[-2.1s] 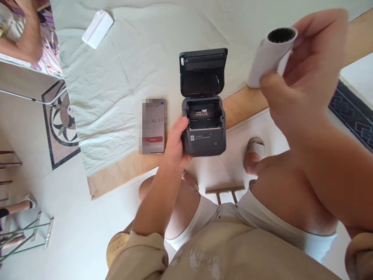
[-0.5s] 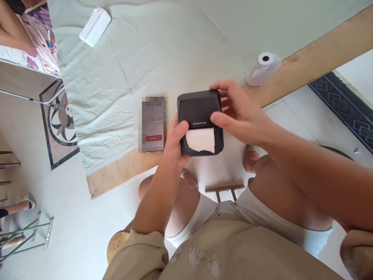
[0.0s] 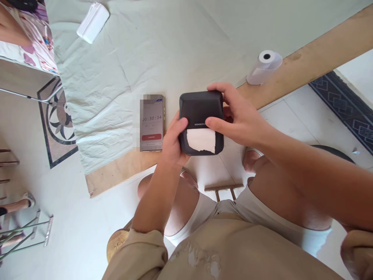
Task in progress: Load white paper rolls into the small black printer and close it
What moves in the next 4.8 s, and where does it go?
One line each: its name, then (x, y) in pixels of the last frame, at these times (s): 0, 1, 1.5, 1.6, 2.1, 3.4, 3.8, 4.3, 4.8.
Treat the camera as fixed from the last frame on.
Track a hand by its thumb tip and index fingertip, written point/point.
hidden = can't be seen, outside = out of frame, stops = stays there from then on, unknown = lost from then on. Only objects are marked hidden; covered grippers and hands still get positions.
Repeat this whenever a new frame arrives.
thin white paper roll with wide black core: (201, 139) (209, 119) (260, 87) (312, 46) (242, 89) hidden hidden (236, 93) (236, 93)
thick white paper roll with narrow core: (263, 68) (263, 68) (263, 68) (263, 68) (263, 68) hidden (210, 108) (204, 124) (205, 125)
left hand: (184, 113)/(195, 113) (192, 110)/(201, 108) (188, 108)/(199, 112) (187, 108)/(199, 111) (178, 107)/(194, 108) (189, 107)/(199, 109) (190, 108)/(202, 110) (191, 112)/(197, 110) (206, 125)/(198, 108)
right hand: (205, 121)/(203, 93) (220, 107)/(223, 108) (252, 89)/(251, 68) (283, 46)/(277, 52) (226, 100)/(235, 81) unknown

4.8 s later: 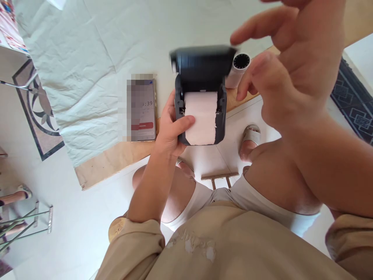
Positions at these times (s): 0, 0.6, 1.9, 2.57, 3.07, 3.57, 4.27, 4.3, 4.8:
thin white paper roll with wide black core: (238, 71) (238, 71) (238, 71) (238, 71) (238, 71) (231, 77) (218, 88) (216, 88) (188, 110)
thick white paper roll with narrow core: (200, 110) (199, 135) (208, 107) (236, 73) (267, 37) stops
left hand: (201, 111)/(193, 91) (185, 93)/(199, 92) (189, 97)/(199, 96) (185, 92)/(194, 101) (181, 95)/(192, 102) (175, 99)/(192, 97) (186, 95)/(197, 100) (186, 94)/(196, 99) (187, 107)/(187, 105)
right hand: (247, 61)/(232, 10) (205, 118)/(203, 70) (216, 104)/(217, 100) unknown

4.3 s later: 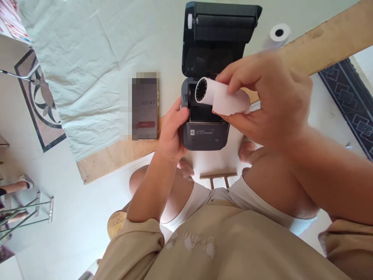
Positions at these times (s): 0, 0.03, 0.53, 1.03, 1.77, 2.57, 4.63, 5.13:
small black printer: (205, 110) (205, 109) (196, 109) (205, 113) (219, 109) (215, 104) (212, 105) (207, 103)
thin white paper roll with wide black core: (221, 96) (219, 96) (193, 113) (206, 140) (230, 132) (217, 131) (215, 107) (279, 57)
left hand: (188, 97)/(199, 102) (188, 97)/(199, 102) (189, 109)/(189, 107) (194, 118)/(195, 98) (176, 93)/(182, 83) (179, 81)/(206, 89) (195, 95)/(203, 93) (187, 91)/(199, 92)
right hand: (225, 102)/(222, 101) (226, 100)/(221, 101) (199, 141)/(205, 136) (223, 93)/(217, 68) (223, 86)/(219, 79) (227, 89)/(219, 73) (216, 112)/(218, 99) (245, 77)/(256, 63)

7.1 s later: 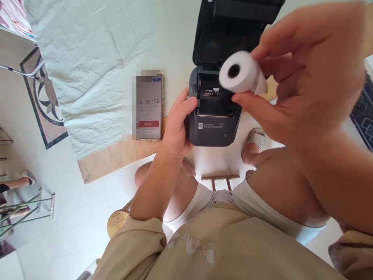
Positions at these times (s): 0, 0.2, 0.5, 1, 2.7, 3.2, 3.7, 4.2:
small black printer: (215, 103) (215, 104) (213, 103) (219, 105) (218, 109) (223, 105) (222, 107) (216, 105)
thick white paper roll with narrow core: (243, 74) (230, 86) (215, 101) (219, 112) (212, 134) (220, 113) (225, 111) (351, 15)
left hand: (196, 89)/(206, 95) (192, 89)/(208, 90) (195, 87)/(203, 91) (211, 115)/(205, 77) (192, 100)/(185, 113) (201, 96)/(212, 88) (210, 97)/(213, 87) (197, 92)/(207, 93)
right hand: (230, 99)/(240, 59) (230, 94)/(231, 95) (228, 105)/(226, 112) (268, 56)/outside (230, 121)/(228, 96) (270, 79)/(269, 85) (227, 111)/(230, 99) outside/(324, 3)

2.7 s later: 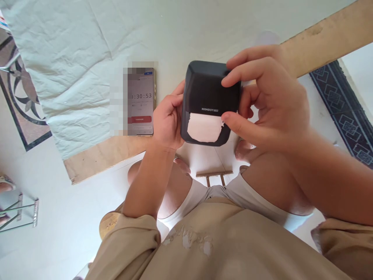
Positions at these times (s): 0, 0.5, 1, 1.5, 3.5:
thick white paper roll with narrow core: (205, 128) (212, 106) (217, 105) (327, 14) hidden
left hand: (184, 95)/(178, 108) (193, 89)/(204, 81) (202, 90)/(205, 80) (189, 85)/(199, 87) (190, 87)/(203, 83)
right hand: (222, 114)/(219, 89) (257, 70)/(257, 76) (219, 105)/(222, 93) outside/(306, 1) unknown

